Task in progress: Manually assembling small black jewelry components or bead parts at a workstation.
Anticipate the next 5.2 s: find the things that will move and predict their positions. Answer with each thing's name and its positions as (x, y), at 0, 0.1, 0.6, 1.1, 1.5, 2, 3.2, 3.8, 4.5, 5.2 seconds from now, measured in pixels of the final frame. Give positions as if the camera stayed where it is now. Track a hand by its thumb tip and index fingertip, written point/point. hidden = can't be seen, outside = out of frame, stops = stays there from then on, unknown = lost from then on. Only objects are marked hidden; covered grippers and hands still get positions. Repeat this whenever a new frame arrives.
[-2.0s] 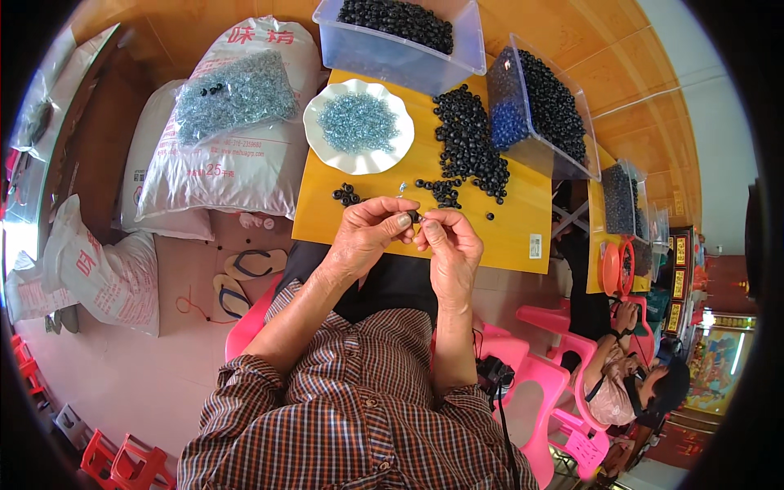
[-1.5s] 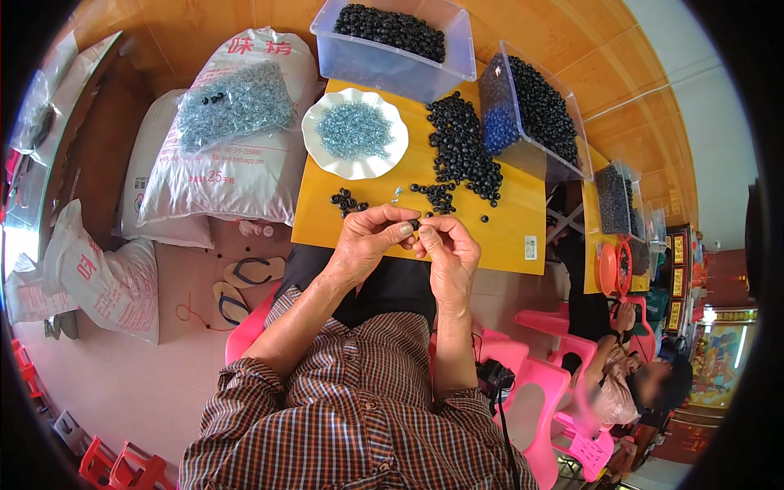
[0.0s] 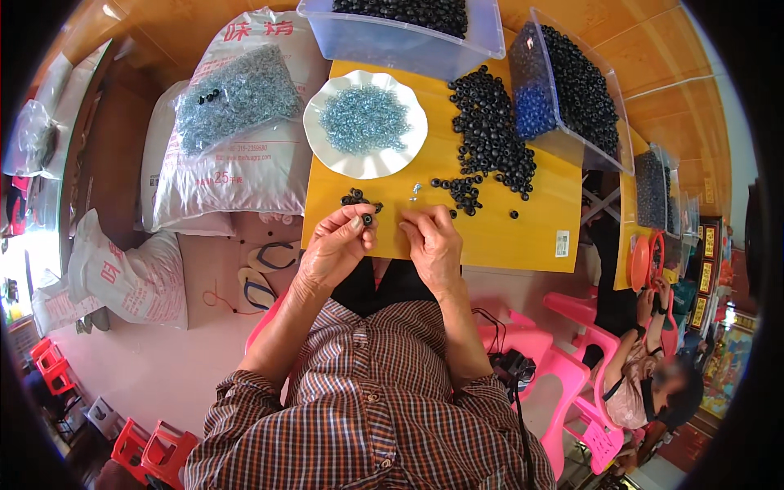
black round bead shell: (366, 219) (364, 221) (373, 223) (377, 224) (377, 224) (379, 227) (379, 236) (389, 233) (387, 232) (359, 218)
left hand: (354, 220)/(369, 208) (352, 222)/(366, 210) (360, 223)/(372, 210) (362, 225)/(378, 211) (365, 227)/(377, 212) (365, 227)/(377, 213) (371, 237)/(380, 230) (385, 243)/(390, 223) (386, 244)/(392, 228) (362, 235)/(358, 229)
right hand: (409, 225)/(411, 216) (409, 224)/(409, 215) (399, 227)/(396, 219) (389, 231)/(390, 224) (391, 231)/(392, 224) (390, 230)/(391, 224) (385, 233)/(391, 240) (406, 228)/(399, 234) (403, 228)/(399, 233) (380, 223)/(385, 219)

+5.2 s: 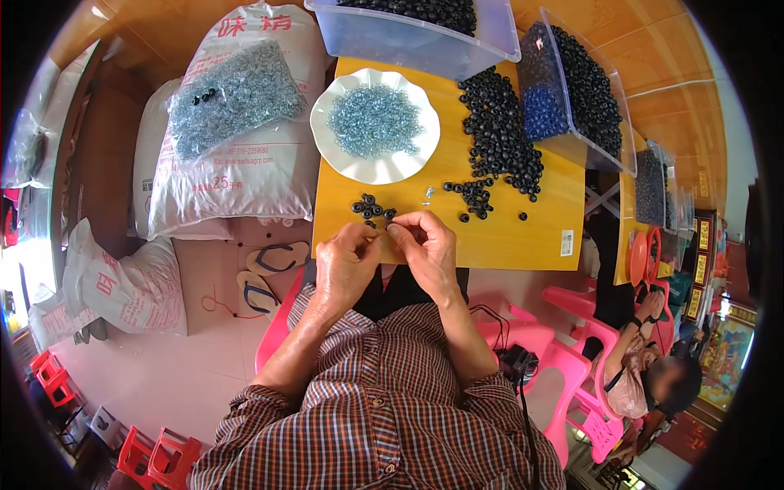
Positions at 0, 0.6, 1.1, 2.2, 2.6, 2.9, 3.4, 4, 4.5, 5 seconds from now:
handful of assembled black beads: (371, 208) (369, 207) (344, 235) outside hidden hidden hidden hidden hidden hidden
small black cap: hidden hidden hidden hidden hidden hidden hidden hidden (452, 205) (436, 213)
left hand: (374, 241)/(369, 235) (378, 294)/(380, 301) (351, 251)/(371, 243) outside (303, 41)/(357, 37) (357, 184)/(378, 185) (391, 230)/(398, 221) (412, 214)/(413, 202) (415, 211)/(414, 202) (399, 217)/(406, 203)
right hand: (392, 229)/(397, 224) (375, 219)/(382, 199) (351, 244)/(352, 228) (421, 262)/(422, 256) (446, 247)/(446, 241) (461, 236)/(463, 228) (467, 215)/(472, 208) (458, 213)/(464, 203) (458, 213)/(464, 205) (437, 219)/(442, 212)

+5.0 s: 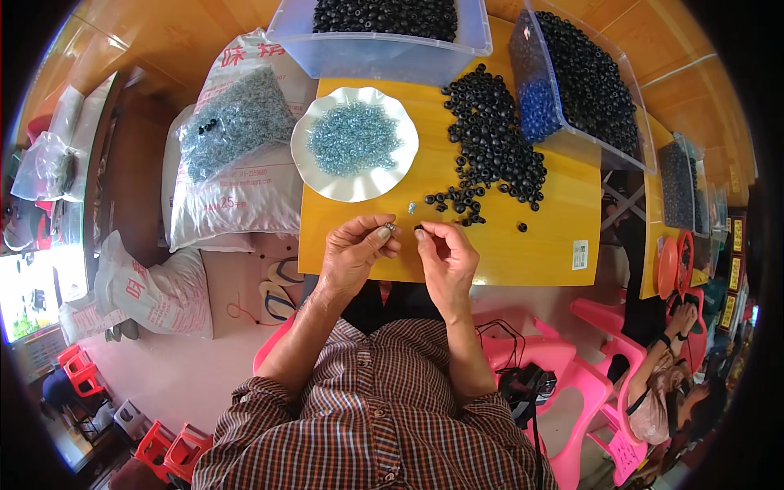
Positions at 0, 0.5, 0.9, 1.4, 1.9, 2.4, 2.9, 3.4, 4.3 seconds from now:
tiny clear blue insert: (391, 227) (391, 230) (387, 229) (388, 231) (392, 235) (392, 233) (390, 232) (405, 249) (442, 239)
left hand: (382, 232)/(388, 218) (380, 234)/(389, 225) (375, 232)/(385, 230) (376, 233)/(388, 231) (382, 241)/(389, 229) (380, 238)/(389, 228) (378, 236)/(387, 226) (396, 250)/(405, 246) (426, 203)/(435, 190)
right hand: (421, 234)/(427, 226) (418, 241)/(416, 232) (417, 244)/(416, 232) (415, 239)/(415, 230) (415, 237)/(418, 232) (411, 238)/(413, 231) (412, 239)/(417, 236) (414, 252)/(415, 241) (447, 246)/(450, 242)

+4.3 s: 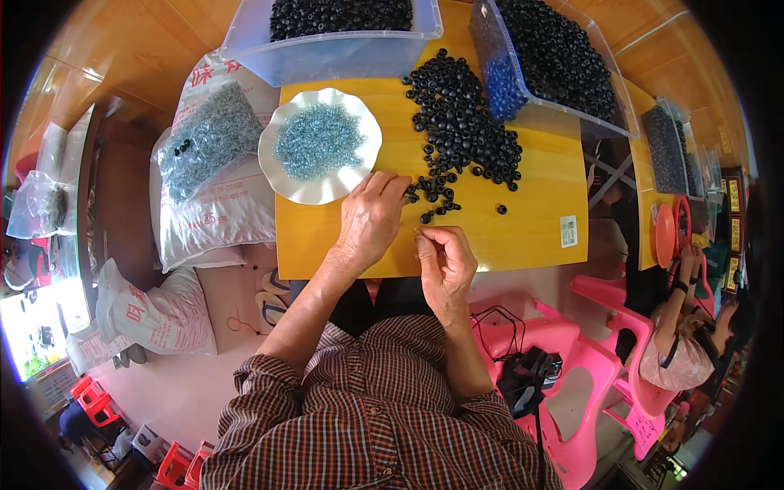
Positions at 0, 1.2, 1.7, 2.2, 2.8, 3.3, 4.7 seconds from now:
tiny clear blue insert: (418, 232) (426, 231) (424, 233) (421, 234) (416, 238) (410, 241) (401, 250)
black round bead shell: (408, 192) (395, 229) (399, 233) (401, 240) (388, 231) (396, 236) (396, 246)
left hand: (398, 197)/(406, 182) (380, 232)/(392, 215) (394, 246)/(399, 224) (398, 254)/(399, 229) (376, 235)/(393, 217) (385, 243)/(394, 224) (384, 247)/(393, 234)
right hand: (424, 238)/(426, 234) (426, 239)/(430, 235) (425, 240)/(429, 236) (423, 239)/(426, 235) (421, 247)/(422, 240) (415, 251)/(417, 242) (405, 255)/(407, 249)

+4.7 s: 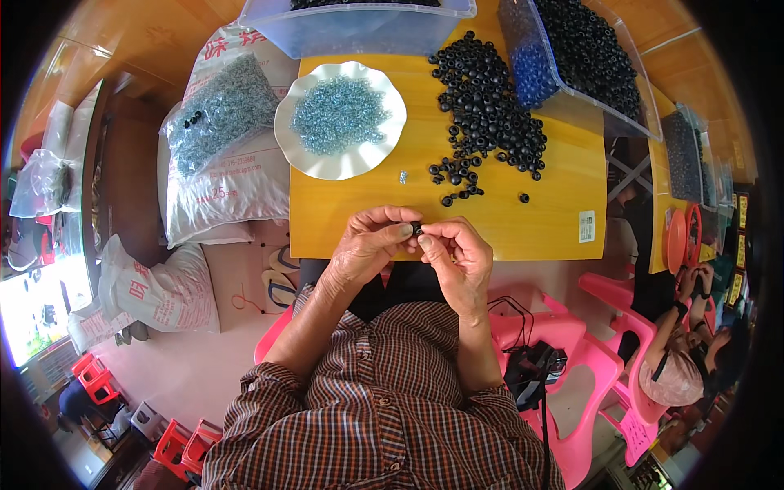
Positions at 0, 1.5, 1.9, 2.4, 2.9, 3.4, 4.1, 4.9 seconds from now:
small black cap: hidden (403, 210) (401, 210) (418, 221) (416, 228) (403, 230) (399, 229) hidden
black round bead shell: (415, 228) (366, 215) (369, 216) (373, 217) (378, 219) (386, 223) (391, 228) (391, 231)
left hand: (402, 228)/(413, 215) (352, 218)/(365, 205) (355, 218)/(368, 205) (359, 218)/(371, 206) (364, 221)/(375, 208) (372, 226)/(383, 211) (377, 229)/(385, 215) (378, 230)/(391, 218)
right hand: (425, 238)/(427, 232) (417, 220)/(418, 211) (412, 214)/(411, 203) (423, 223)/(419, 211) (422, 233)/(418, 215) (409, 235)/(408, 222) (404, 233)/(405, 226) (401, 238)/(403, 231)

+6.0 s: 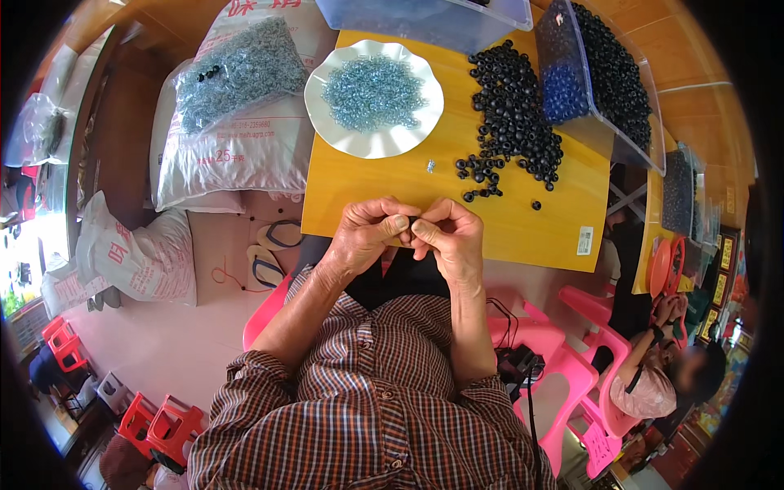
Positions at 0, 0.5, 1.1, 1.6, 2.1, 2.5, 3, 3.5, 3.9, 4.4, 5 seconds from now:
left hand: (401, 217)/(412, 211) (408, 222)/(420, 204) (412, 229)/(421, 213) (409, 222)/(420, 210) (405, 210)/(417, 218) (407, 215)/(412, 230) (419, 226)/(425, 206) (414, 227)/(420, 211) (420, 236)/(425, 223) (412, 228)/(420, 221) (404, 216)/(420, 231)
right hand: (415, 221)/(425, 222) (431, 219)/(430, 215) (427, 225)/(430, 223) (421, 224)/(426, 227) (418, 225)/(422, 215) (420, 223)/(423, 220) (431, 221)/(434, 217) (424, 227)/(429, 221) (430, 231)/(435, 227) stops

